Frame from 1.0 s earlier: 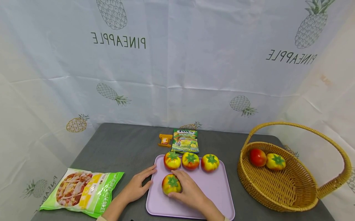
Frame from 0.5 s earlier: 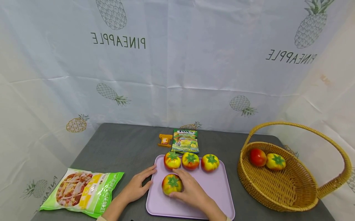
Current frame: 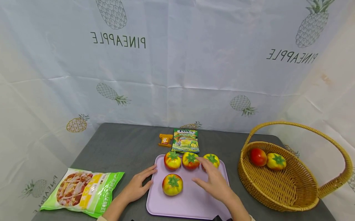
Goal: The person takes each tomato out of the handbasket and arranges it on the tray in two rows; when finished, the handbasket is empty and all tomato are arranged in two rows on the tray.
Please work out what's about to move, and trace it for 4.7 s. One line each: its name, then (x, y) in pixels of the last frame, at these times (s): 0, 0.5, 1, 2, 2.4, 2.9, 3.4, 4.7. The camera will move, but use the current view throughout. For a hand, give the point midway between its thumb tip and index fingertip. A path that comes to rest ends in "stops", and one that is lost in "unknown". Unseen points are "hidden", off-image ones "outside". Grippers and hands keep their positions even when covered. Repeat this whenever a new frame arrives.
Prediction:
yellow and red tomato: (276, 162) (276, 162) (276, 162) (276, 162) (276, 162) (278, 159) (277, 154) (212, 172)
right hand: (194, 170) (243, 151) (270, 144) (279, 157) (278, 160) (281, 156) (278, 152) (210, 172)

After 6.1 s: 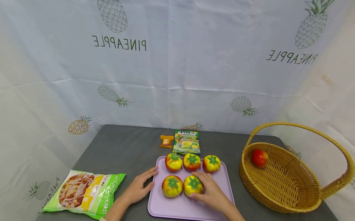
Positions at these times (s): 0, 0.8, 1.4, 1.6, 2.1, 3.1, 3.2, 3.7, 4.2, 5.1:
right hand: (191, 187) (191, 187) (199, 180) (207, 174) (236, 162) (273, 150) (273, 150) (271, 154) (265, 159) (263, 162)

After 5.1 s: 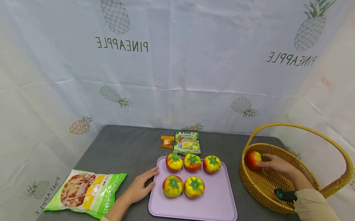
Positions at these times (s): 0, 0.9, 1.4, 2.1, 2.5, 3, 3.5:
red and yellow tomato: (254, 160) (257, 158) (246, 161) (225, 175) (218, 182) (216, 185) (216, 186)
right hand: (263, 162) (261, 158) (248, 160) (226, 176) (218, 183) (217, 185) (217, 186)

